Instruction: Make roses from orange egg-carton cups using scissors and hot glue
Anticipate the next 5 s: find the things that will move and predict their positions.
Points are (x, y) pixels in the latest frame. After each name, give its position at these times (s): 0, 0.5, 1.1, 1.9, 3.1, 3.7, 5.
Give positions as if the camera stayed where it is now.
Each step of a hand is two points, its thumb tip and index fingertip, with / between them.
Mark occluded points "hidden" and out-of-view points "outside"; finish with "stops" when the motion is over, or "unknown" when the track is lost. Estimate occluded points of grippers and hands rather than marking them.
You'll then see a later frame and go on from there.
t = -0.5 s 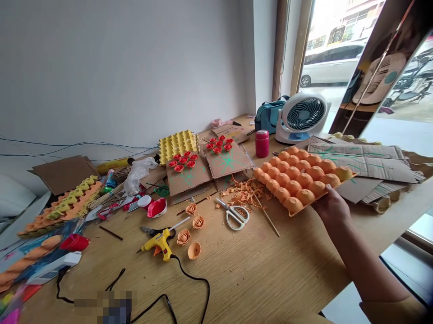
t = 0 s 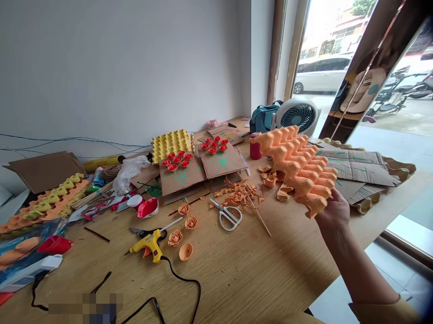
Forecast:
orange egg-carton tray: (298, 168) (272, 175) (209, 219) (216, 228) (244, 227) (251, 222) (284, 197)
rough-edged orange egg-carton cup: hidden hidden (280, 166) (280, 169) (285, 169) (309, 172) (218, 236)
right hand: (326, 183)/(315, 177) (296, 185)/(292, 186) (249, 199)/(234, 201) (287, 169)/(283, 174) (291, 168)/(286, 167) (311, 171)/(310, 170) (241, 223)/(232, 224)

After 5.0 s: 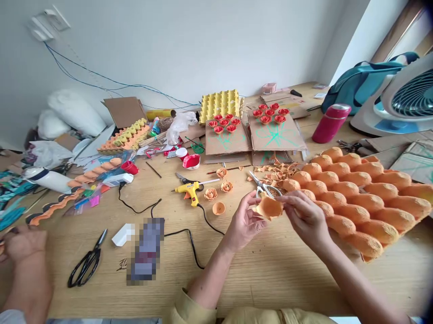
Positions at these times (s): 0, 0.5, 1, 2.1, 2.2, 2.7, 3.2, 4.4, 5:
white-handled scissors: (262, 188) (260, 189) (262, 190) (264, 199) (266, 198) stops
rough-edged orange egg-carton cup: (269, 208) (246, 212) (248, 214) (240, 201) (245, 205) (250, 209) (250, 208) (256, 209) (254, 208)
left hand: (270, 223)/(257, 193) (259, 225)/(252, 207) (263, 231)/(254, 211) (251, 214)/(241, 199) (256, 220)/(248, 203) (255, 223)/(254, 204) (253, 219)/(250, 202) (193, 197)/(181, 202) (257, 227)/(251, 198)
right hand: (287, 204)/(277, 202) (264, 197)/(262, 195) (267, 196)/(268, 195) (258, 212)/(260, 209) (258, 212)/(260, 207) (259, 212)/(262, 206) (258, 212)/(262, 209) (260, 209)/(263, 207) (258, 207)/(262, 207)

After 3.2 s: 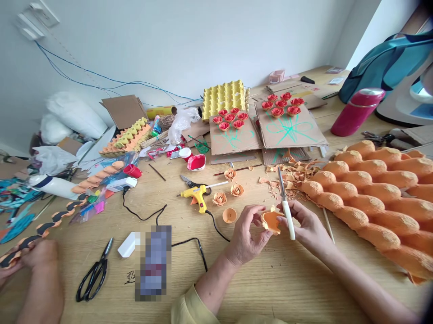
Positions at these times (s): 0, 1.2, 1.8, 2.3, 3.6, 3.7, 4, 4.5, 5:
white-handled scissors: (286, 206) (289, 203) (287, 205) (296, 211) (292, 205) (291, 204) (299, 214) (299, 205) (288, 209)
rough-edged orange egg-carton cup: (271, 221) (274, 221) (271, 221) (267, 223) (266, 218) (270, 220) (270, 223) (268, 222) (259, 216)
left hand: (273, 231)/(267, 209) (200, 202)/(188, 208) (277, 239)/(268, 205) (264, 229)/(267, 216) (266, 229)/(260, 218) (267, 232)/(263, 220) (261, 232)/(261, 219) (269, 231)/(259, 208) (256, 225)/(249, 209)

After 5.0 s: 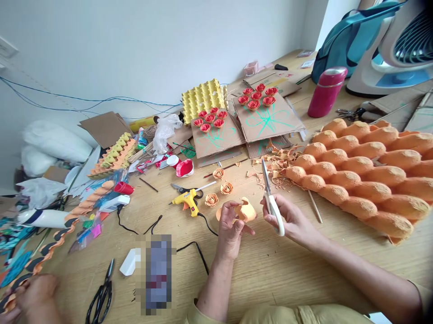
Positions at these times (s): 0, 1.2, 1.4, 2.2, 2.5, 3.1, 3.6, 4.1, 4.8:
white-handled scissors: (271, 200) (259, 218) (260, 216) (263, 222) stops
rough-edged orange egg-carton cup: (246, 212) (236, 212) (240, 213) (239, 214) (242, 216) (240, 216) (244, 218) (237, 215) (229, 214)
left hand: (243, 221)/(237, 206) (237, 217)/(224, 200) (242, 220)/(230, 202) (240, 221)/(227, 204) (244, 225)/(231, 208) (241, 224)/(228, 206) (246, 228)/(235, 209) (231, 224)/(228, 206) (220, 218)/(222, 204)
right hand: (264, 216)/(266, 211) (260, 228)/(259, 217) (260, 227)/(260, 217) (261, 228)/(270, 227) (262, 227)/(269, 226) (262, 227)/(272, 228) (261, 227)/(269, 226) (262, 225)/(271, 229) (260, 225)/(264, 224)

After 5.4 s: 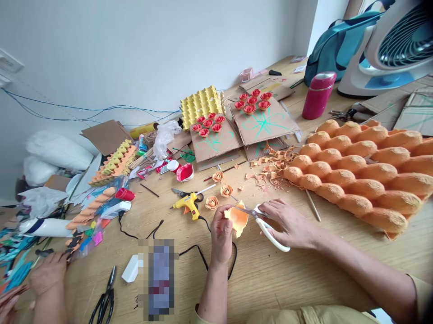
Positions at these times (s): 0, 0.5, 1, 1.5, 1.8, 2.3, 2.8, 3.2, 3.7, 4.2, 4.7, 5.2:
white-handled scissors: (262, 221) (264, 223) (265, 225) (265, 219) (263, 219) (264, 220) (264, 221) (265, 222) (263, 221) (270, 226) (272, 230) (272, 230)
rough-edged orange egg-carton cup: (237, 219) (240, 220) (237, 220) (238, 212) (237, 212) (241, 215) (239, 212) (245, 217) (241, 212) (247, 212) (250, 220) (249, 220)
left hand: (228, 219)/(232, 209) (231, 219)/(237, 210) (228, 217)/(237, 211) (238, 235)/(230, 202) (243, 219)/(233, 206) (246, 223)/(237, 208) (241, 220)/(231, 205) (247, 226)/(238, 209) (244, 220)/(236, 205) (247, 220)/(242, 204) (251, 229)/(245, 209) (249, 228)/(245, 209)
right hand: (260, 226)/(262, 223) (260, 231)/(266, 226) (262, 230)/(272, 230) (261, 222)/(274, 225) (262, 223)/(271, 224) (261, 226)/(271, 225) (261, 224)/(273, 227) (260, 225)/(270, 225) (258, 221)/(271, 225) (263, 226)/(276, 233) stops

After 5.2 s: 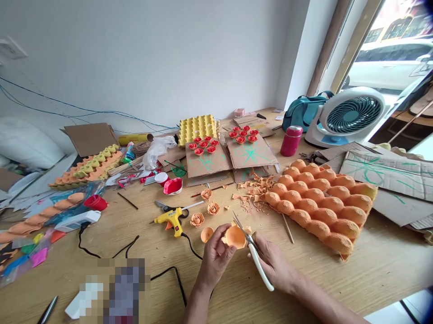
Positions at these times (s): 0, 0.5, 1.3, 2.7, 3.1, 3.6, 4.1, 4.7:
white-handled scissors: (254, 249) (252, 248) (249, 244) (256, 236) (256, 238) stops
rough-edged orange egg-carton cup: (234, 238) (232, 235) (223, 228) (228, 231) (235, 236) (236, 236) (233, 233) (238, 236)
left hand: (234, 245)/(231, 227) (227, 241)/(228, 225) (228, 237)/(226, 220) (237, 239)/(227, 223) (244, 245)/(234, 228) stops
right hand: (247, 251)/(256, 256) (246, 252)/(255, 258) (244, 249)/(254, 255) (255, 239)/(260, 239) (254, 243)/(256, 238) (254, 244)/(262, 244) (255, 243)/(266, 247) (253, 243)/(262, 245)

